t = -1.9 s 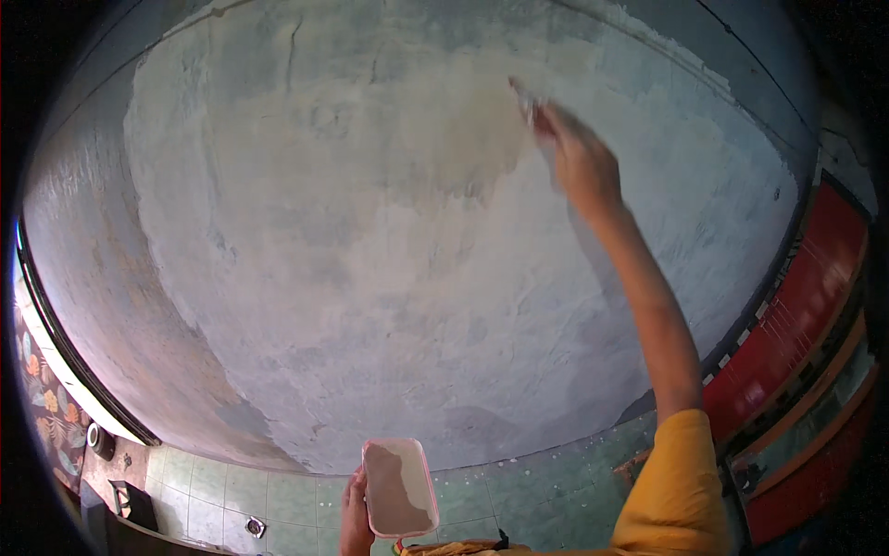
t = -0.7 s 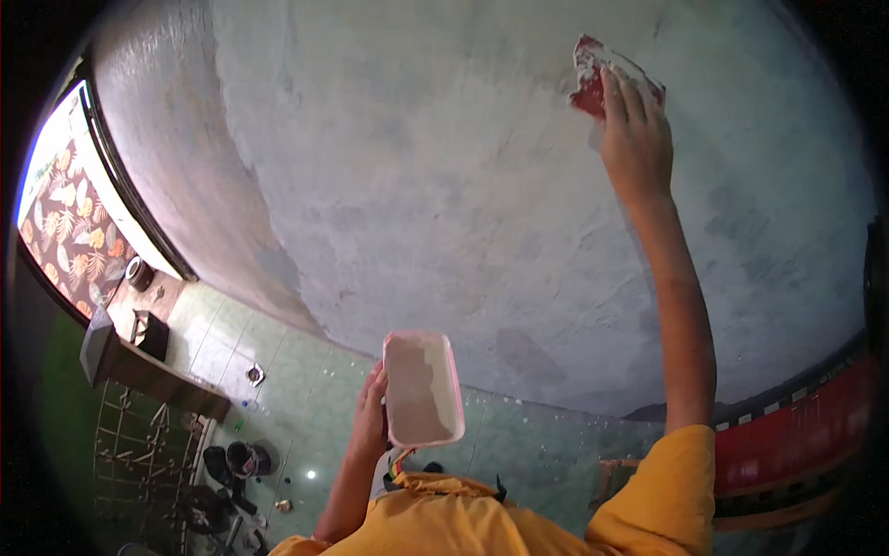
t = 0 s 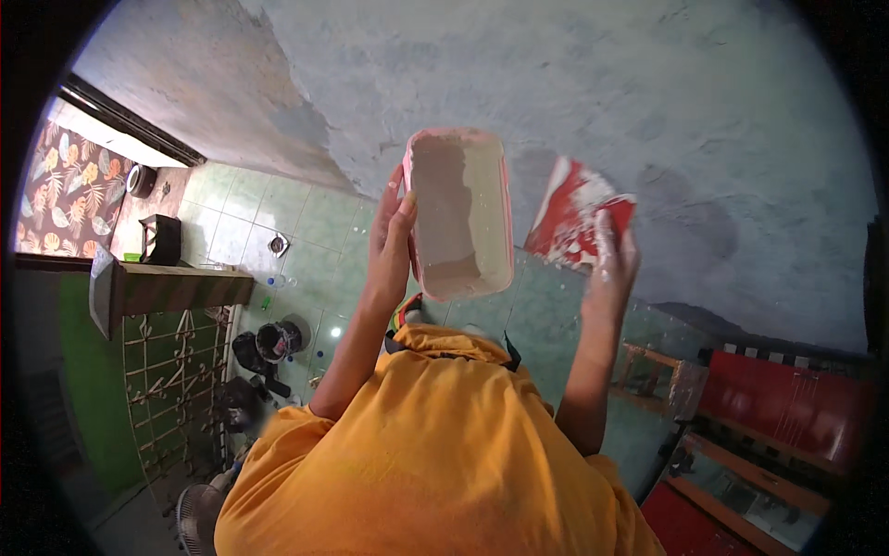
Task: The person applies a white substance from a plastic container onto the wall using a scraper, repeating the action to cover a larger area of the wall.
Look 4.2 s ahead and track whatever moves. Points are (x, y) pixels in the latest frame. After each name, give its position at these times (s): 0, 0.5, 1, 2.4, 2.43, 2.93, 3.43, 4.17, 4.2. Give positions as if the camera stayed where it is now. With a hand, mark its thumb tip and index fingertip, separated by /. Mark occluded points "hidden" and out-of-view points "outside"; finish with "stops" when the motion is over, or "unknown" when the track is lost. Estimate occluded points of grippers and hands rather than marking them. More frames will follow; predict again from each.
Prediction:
pink plastic container: (460, 213) (432, 221) (418, 229) (379, 271) (378, 272) (374, 255) (341, 215) stops
red plastic scraper: (578, 215) (457, 205) (457, 227) (573, 39) (566, 50) outside outside (564, 35) (589, 16)
left hand: (403, 192)/(407, 164) (374, 199)/(394, 178) (371, 209)/(393, 187) (323, 254)/(356, 238) (323, 255)/(354, 238) (320, 236)/(350, 220) (293, 191)/(325, 180) stops
right hand: (602, 210)/(591, 207) (452, 213)/(465, 200) (477, 219)/(479, 223) (567, 61)/(565, 22) (562, 68)/(561, 31) (558, 19)/outside (626, 16)/outside (593, 44)/(586, 10) (602, 39)/(595, 6)

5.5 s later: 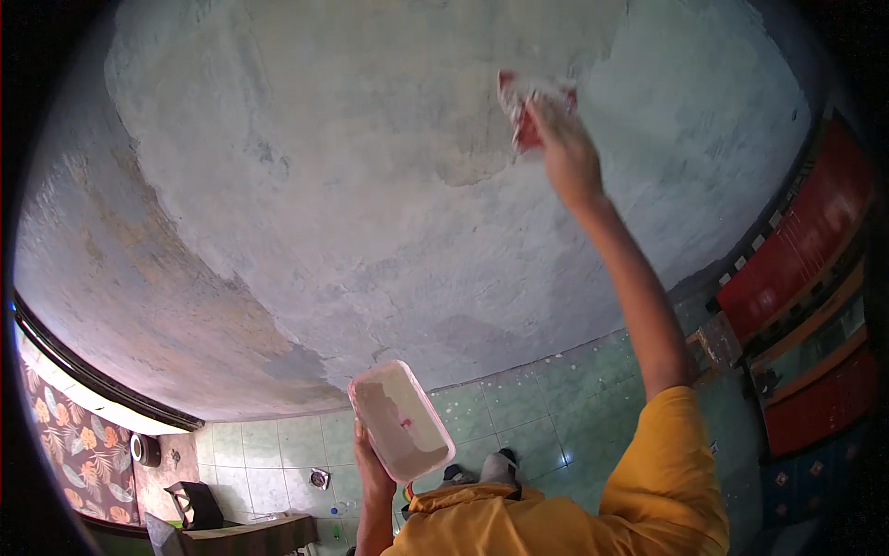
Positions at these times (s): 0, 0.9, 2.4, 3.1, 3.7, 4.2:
pink plastic container: (401, 421) (405, 427) (403, 409) (418, 422) (416, 437) (416, 435)
red plastic scraper: (535, 110) (482, 185) (483, 373) (474, 403) (482, 393) (484, 403)
left hand: (356, 418)/(375, 401) (359, 423)/(375, 405) (359, 408)/(359, 384) (366, 419)/(381, 397) (408, 418)/(389, 387) (426, 395)/(410, 373)
right hand: (548, 130)/(533, 101) (505, 196)/(485, 179) (494, 360)/(490, 360) (475, 404)/(471, 385) (484, 376)/(486, 354) (487, 385)/(484, 372)

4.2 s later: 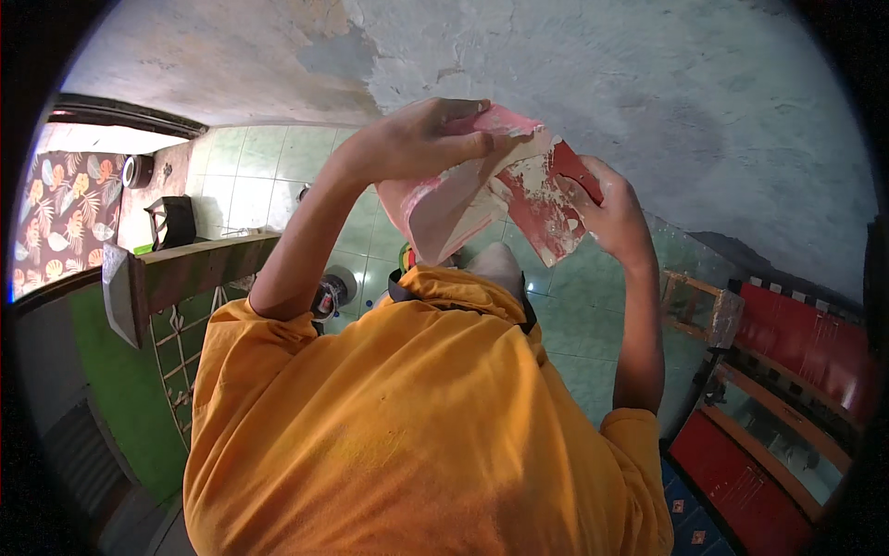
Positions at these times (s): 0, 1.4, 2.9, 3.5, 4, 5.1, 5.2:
pink plastic container: (451, 188) (389, 213) (345, 263) (342, 267) (341, 265) (421, 196) (438, 198)
red plastic scraper: (546, 195) outside outside (486, 18) (502, 30) (546, 207) (590, 210)
left hand: (500, 144)/(482, 109) (339, 184)/(351, 169) (308, 233)/(330, 228) (303, 235)/(324, 227) (304, 236)/(323, 225) (342, 175)/(360, 134) (359, 176)/(377, 134)
right hand: (564, 178)/(567, 161) (661, 14)/outside (508, 17)/outside (494, 29)/(488, 1) (512, 39)/(502, 12) (578, 200)/(567, 183) (625, 211)/(618, 191)

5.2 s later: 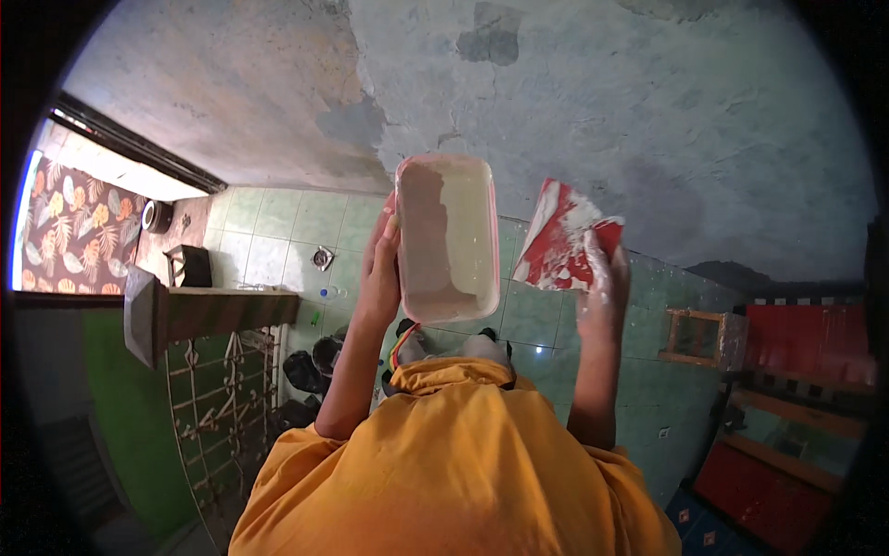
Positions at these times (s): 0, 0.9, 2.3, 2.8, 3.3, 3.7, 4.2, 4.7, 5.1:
pink plastic container: (447, 238) (422, 220) (348, 236) (344, 240) (342, 233) (337, 229) stops
red plastic scraper: (565, 238) (457, 208) (487, 26) (522, 11) (507, 22) (476, 85) (474, 54) (505, 69) (487, 17)
left hand: (389, 218)/(400, 190) (372, 208)/(383, 184) (316, 223)/(334, 215) (301, 221)/(328, 216) (300, 219)/(326, 206) (294, 214)/(321, 202) stops
right hand: (591, 233)/(587, 221) (471, 192)/(479, 191) (492, 53)/(487, 20) (527, 35)/(522, 0) (517, 46)/(510, 11) (487, 95)/(481, 69) (490, 64)/(478, 38) (516, 85)/(506, 55) (492, 35)/(485, 2)

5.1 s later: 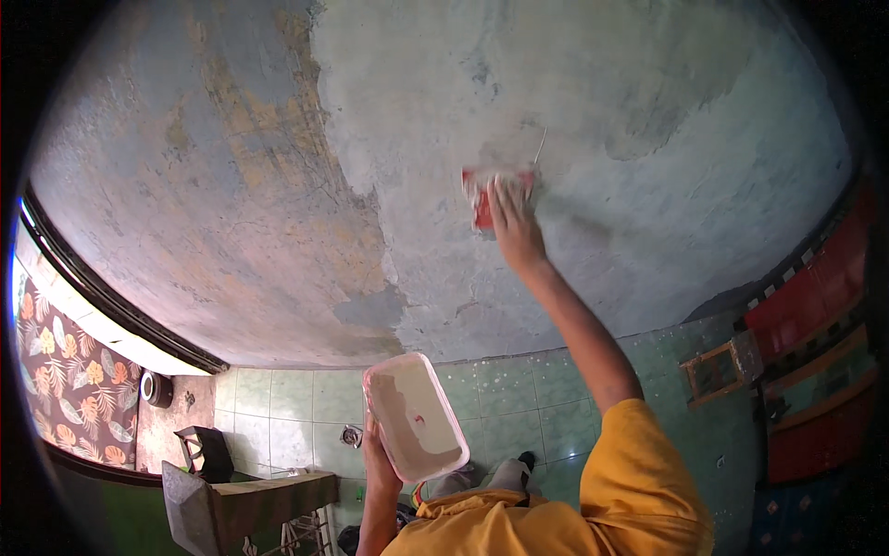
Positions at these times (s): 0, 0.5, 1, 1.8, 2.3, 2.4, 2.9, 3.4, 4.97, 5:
pink plastic container: (415, 418) (407, 421) (410, 422) (399, 425) (407, 428) (409, 430) (417, 419) (450, 408) (443, 401) (434, 400)
red plastic scraper: (495, 196) (522, 165) (486, 159) (494, 153) (499, 198) (493, 147) (472, 292) (546, 368) (525, 199) (516, 182)
left hand: (368, 414)/(385, 397) (359, 422)/(376, 400) (362, 419)/(379, 396) (351, 423)/(369, 404) (358, 422)/(378, 406) (363, 426)/(382, 410) (371, 413)/(383, 392) (399, 410)/(404, 378) (398, 408)/(400, 380) (386, 405)/(390, 378)
right hand: (501, 211)/(492, 182) (532, 180)/(521, 154) (491, 180)/(481, 147) (509, 173)/(494, 145) (513, 214)/(503, 184) (502, 169)/(493, 134) (482, 284)/(475, 284) (565, 361)/(560, 353) (529, 228)/(530, 209) (519, 203)/(521, 181)

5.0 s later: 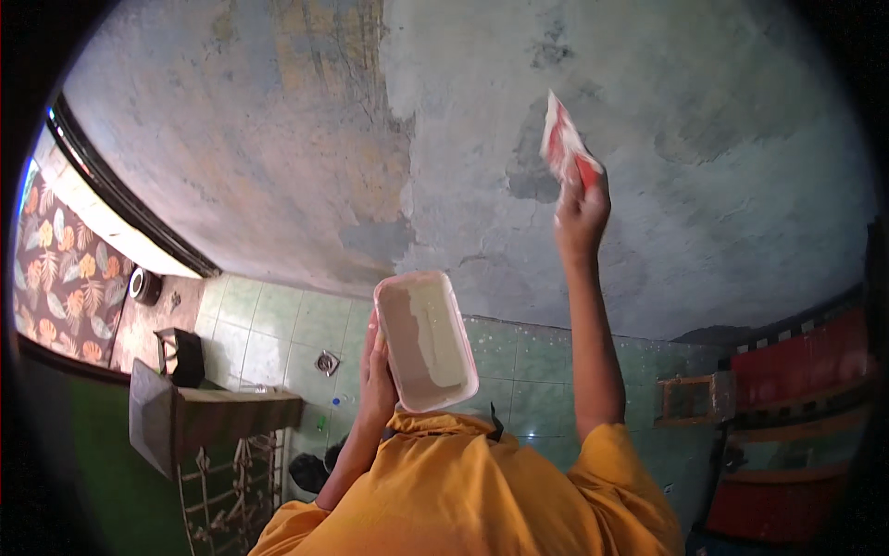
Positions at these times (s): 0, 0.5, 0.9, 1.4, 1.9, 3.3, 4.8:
pink plastic container: (425, 341) (359, 330) (361, 324) (368, 323) (362, 322) (348, 321) (360, 324)
red plastic scraper: (567, 145) (483, 178) (477, 180) (498, 166) (528, 148) (476, 66) (476, 201)
left hand: (376, 333)/(385, 308) (309, 318)/(329, 305) (320, 307)/(339, 292) (322, 307)/(342, 292) (316, 303)/(342, 295) (304, 309)/(318, 293) (315, 309)/(330, 295)
right hand: (564, 166)/(572, 145) (496, 196)/(488, 170) (487, 188)/(480, 160) (502, 179)/(494, 151) (536, 163)/(531, 135) (490, 90)/(481, 51) (486, 220)/(487, 205)

